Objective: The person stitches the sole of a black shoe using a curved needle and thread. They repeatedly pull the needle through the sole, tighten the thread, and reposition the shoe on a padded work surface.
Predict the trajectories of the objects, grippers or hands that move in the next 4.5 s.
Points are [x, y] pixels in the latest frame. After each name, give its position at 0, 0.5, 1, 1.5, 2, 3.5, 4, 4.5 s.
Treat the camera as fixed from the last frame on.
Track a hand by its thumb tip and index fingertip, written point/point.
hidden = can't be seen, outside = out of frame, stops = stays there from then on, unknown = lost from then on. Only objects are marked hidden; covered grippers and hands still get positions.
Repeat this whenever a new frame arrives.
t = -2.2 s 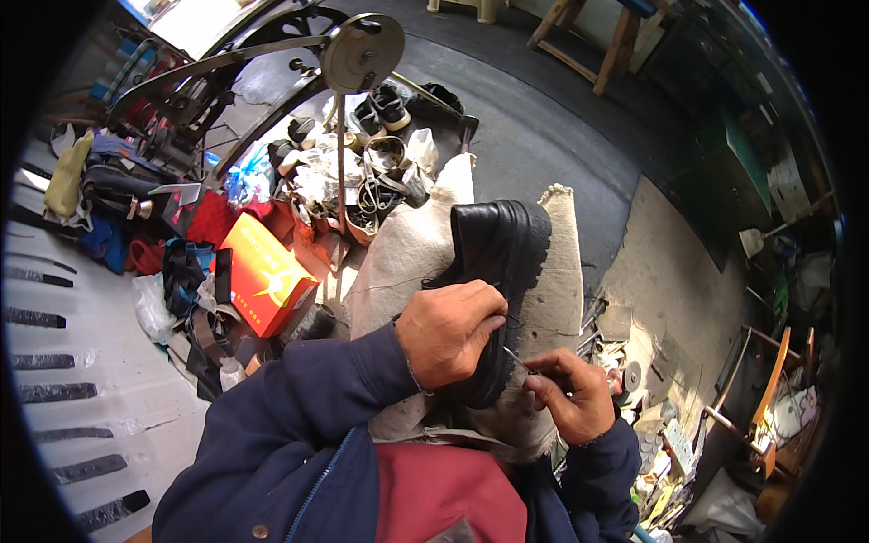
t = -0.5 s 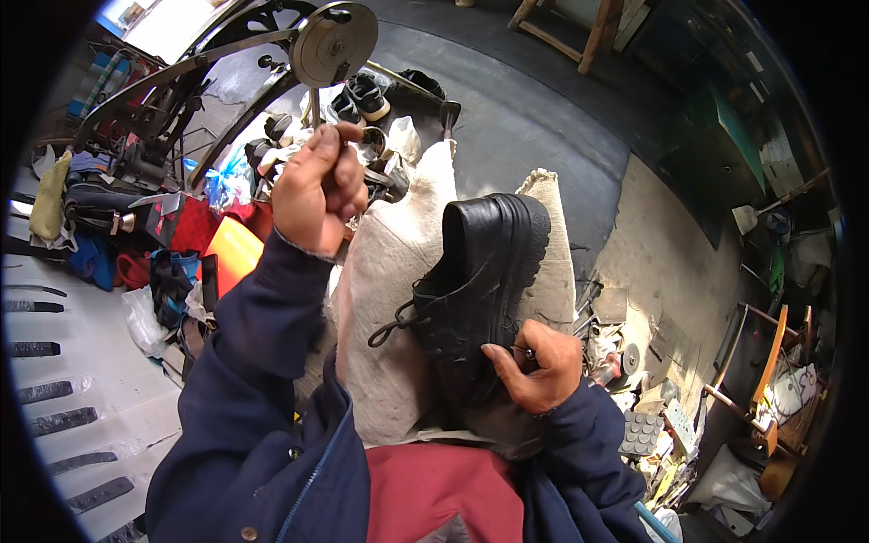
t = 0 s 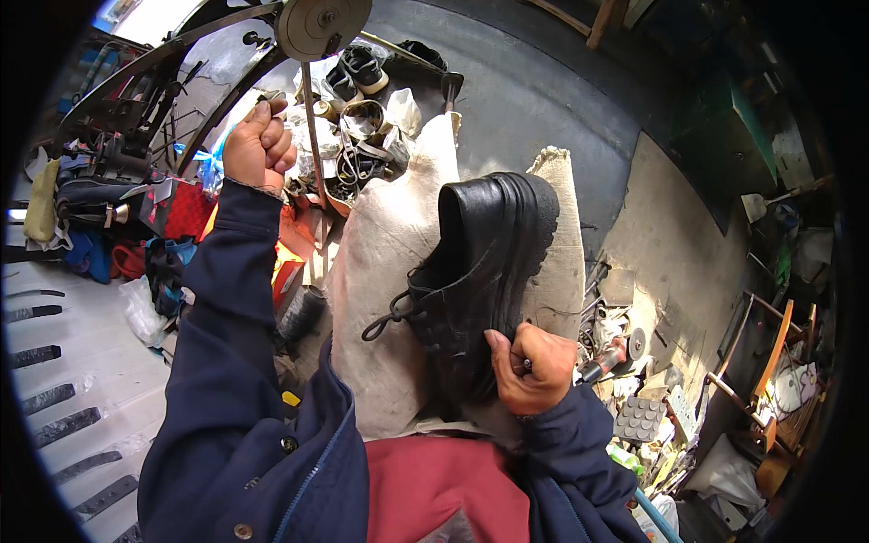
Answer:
black leather shoe: [482, 278] [475, 273] [484, 274] [481, 278] [472, 273] [477, 277] [472, 275] [459, 269]
stitching awl with curved needle: [524, 364] [513, 359] [528, 357] [546, 356] [516, 344] [532, 352] [513, 344] [513, 347]
left hand: [266, 102]/[287, 103] [280, 150]/[272, 151] [467, 301]/[439, 279] [482, 315]/[497, 260] [464, 310]/[458, 290] [465, 314]/[419, 304] [464, 313]/[432, 300] [455, 308]/[414, 304]
right hand: [490, 336]/[524, 364] [485, 332]/[518, 362] [505, 342]/[526, 360] [548, 368]/[551, 328] [523, 373]/[517, 338] [534, 363]/[530, 331] [526, 367]/[511, 337] [507, 362]/[506, 329]

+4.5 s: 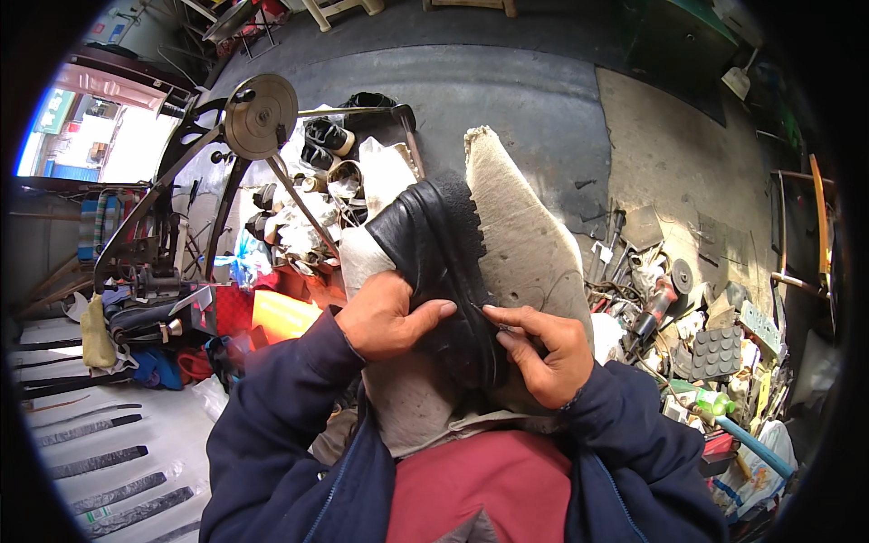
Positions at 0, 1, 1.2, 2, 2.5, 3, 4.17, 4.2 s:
stitching awl with curved needle: [506, 326] [499, 315] [499, 314] [499, 309] [496, 310] [525, 319] [506, 344] [506, 343]
left hand: [446, 309]/[417, 319] [450, 305]/[417, 317] [448, 307]/[413, 316] [451, 306]/[419, 316] [452, 308]/[410, 322] [454, 309]/[408, 322] [453, 323]/[403, 331] [453, 322]/[403, 330]
right hand: [508, 342]/[491, 311] [515, 334]/[491, 305] [505, 333]/[489, 304] [511, 330]/[493, 299] [514, 331]/[489, 303] [521, 332]/[524, 320] [533, 369]/[504, 334] [531, 368]/[502, 332]

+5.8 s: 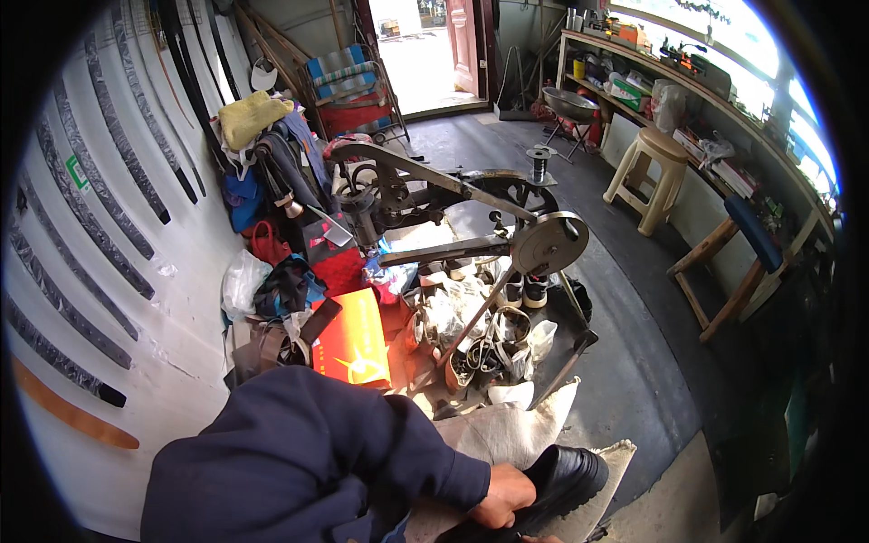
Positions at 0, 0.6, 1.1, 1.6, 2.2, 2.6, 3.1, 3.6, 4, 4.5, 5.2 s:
black leather shoe: [550, 489] [545, 497] [527, 509] [539, 504] [531, 500] [527, 500] [533, 504] [532, 501] [529, 501] [528, 498] [522, 494]
stitching awl with curved needle: hidden hidden [529, 540] outside outside outside outside outside outside outside outside
thin dark thread: hidden hidden hidden hidden hidden hidden outside outside outside outside [503, 403]
left hand: [506, 525]/[502, 510] [522, 527]/[507, 500] [532, 487]/[526, 484] [512, 519]/[502, 490] [488, 529]/[465, 495] [485, 525]/[468, 492] [511, 522]/[499, 502] [513, 521]/[484, 497] [520, 519]/[502, 508] [491, 517]/[503, 487] [532, 311]/[504, 340]
right hand: outside/[519, 539] outside/[524, 540] outside/[526, 538] outside/[525, 537] outside/[524, 542] outside/[532, 542] outside outside outside outside [495, 541]/outside

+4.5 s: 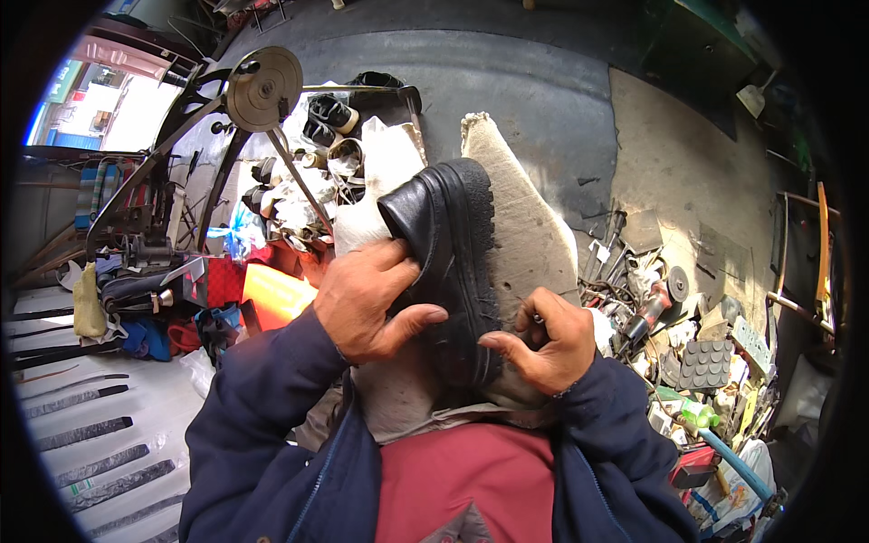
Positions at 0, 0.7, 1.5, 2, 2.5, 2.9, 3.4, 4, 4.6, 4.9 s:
black leather shoe: [448, 265] [442, 267] [445, 257] [442, 256] [435, 272] [447, 273] [442, 272] [445, 269] [431, 270] [431, 268]
stitching awl with curved needle: [532, 323] [524, 314] [515, 319] [577, 296] [548, 312] [517, 347] [508, 351] [601, 301] [500, 340] [496, 333]
thin dark thread: [511, 323] [321, 224] [492, 309] [515, 286] [390, 244] [518, 334] [529, 338] [527, 308] hidden hidden
left hand: [430, 319]/[412, 281] [244, 151]/[253, 192] [458, 304]/[458, 299] [464, 295]/[460, 288] [285, 198]/[329, 194] [217, 158]/[241, 152] [246, 187]/[262, 194] [420, 285]/[416, 271] [441, 323]/[431, 312] [438, 322]/[427, 310]
right hand: [488, 345]/[533, 333] [479, 332]/[520, 309] [515, 332]/[511, 311] [557, 294]/[558, 262] [530, 320]/[527, 335] [478, 344]/[504, 347] [476, 338]/[500, 347] [575, 292]/[573, 302] [517, 368]/[497, 327] [518, 359]/[493, 320]

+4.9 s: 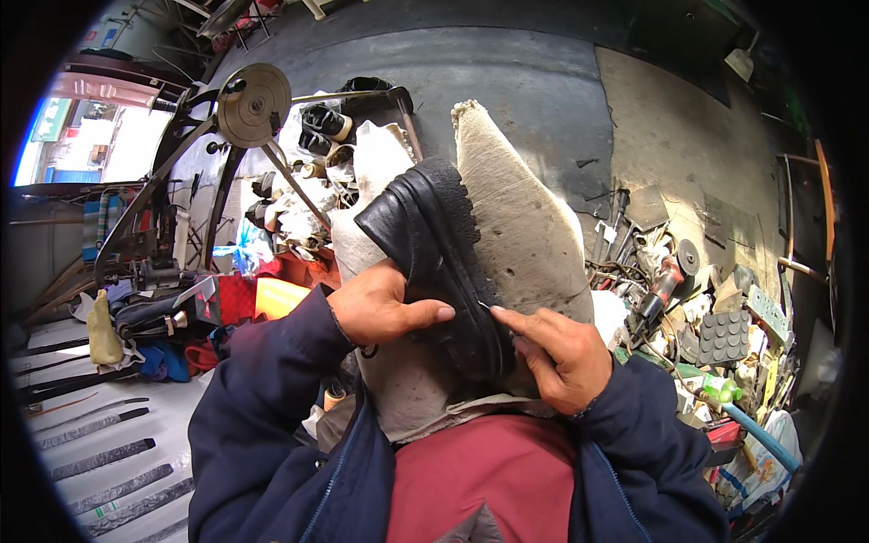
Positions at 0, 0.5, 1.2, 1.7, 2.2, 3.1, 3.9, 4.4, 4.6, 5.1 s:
black leather shoe: [434, 263] [438, 267] [435, 264] [432, 260] [434, 261] [442, 266] [439, 266] [442, 267] [446, 267] [454, 263]
stitching awl with curved needle: [504, 322] [505, 327] [510, 336] [508, 328] [509, 334] [556, 319] [508, 343] [510, 326] stops
left hand: [445, 316]/[434, 305] [454, 321]/[445, 307] [444, 314]/[398, 327] [446, 311]/[435, 308] [446, 311]/[410, 322] [455, 316]/[401, 331] [449, 321]/[413, 326] [457, 318]/[401, 338] [463, 316]/[408, 336] [466, 316]/[422, 324]
right hand: [529, 347]/[500, 308] [530, 353]/[503, 323] [511, 343]/[494, 308] [505, 333]/[497, 305] [510, 341]/[503, 316] [561, 331]/[550, 292] [527, 368]/[504, 333] [535, 340]/[510, 331] [531, 331]/[509, 323] [523, 334]/[506, 325]

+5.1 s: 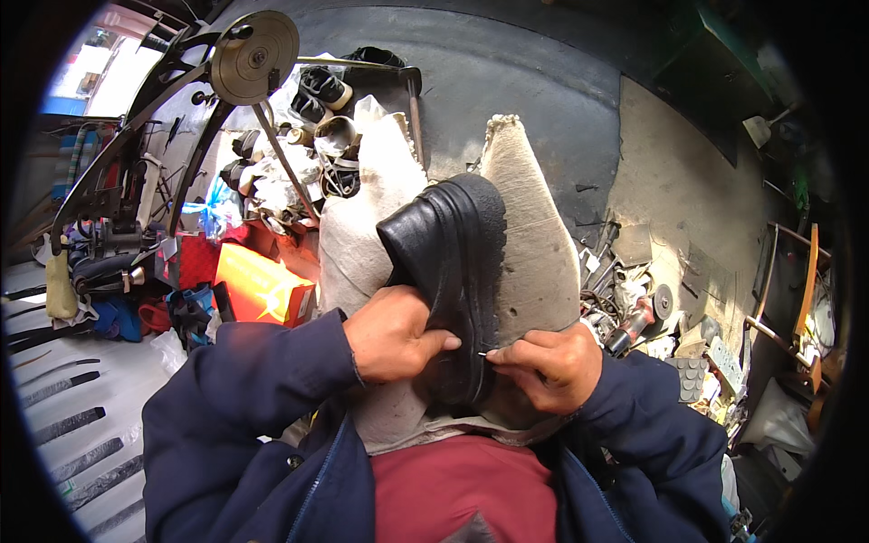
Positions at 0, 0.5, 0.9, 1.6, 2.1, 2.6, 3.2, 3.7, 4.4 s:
black leather shoe: [449, 282] [447, 284] [454, 245] [459, 248] [441, 256] [446, 261] stops
stitching awl with curved needle: [500, 358] [516, 358] [517, 320] [493, 321] [487, 324] [510, 328] [532, 328] [537, 336] [519, 351]
thin dark thread: hidden hidden hidden hidden hidden hidden hidden [515, 317] [502, 336]
left hand: [455, 341]/[405, 340] [449, 340]/[398, 348] [445, 305]/[396, 291] [401, 230]/[407, 241] [440, 346]/[376, 312] [443, 337]/[378, 328] [445, 316]/[421, 313] [446, 321]/[437, 307] [448, 320]/[419, 314]
right hand: [510, 369]/[497, 360] [495, 364]/[498, 353] [511, 327]/[514, 314] [507, 329]/[507, 313] [494, 329]/[499, 313] [487, 348]/[514, 315] [495, 348]/[555, 323] [508, 353]/[550, 330] [502, 375]/[529, 355]

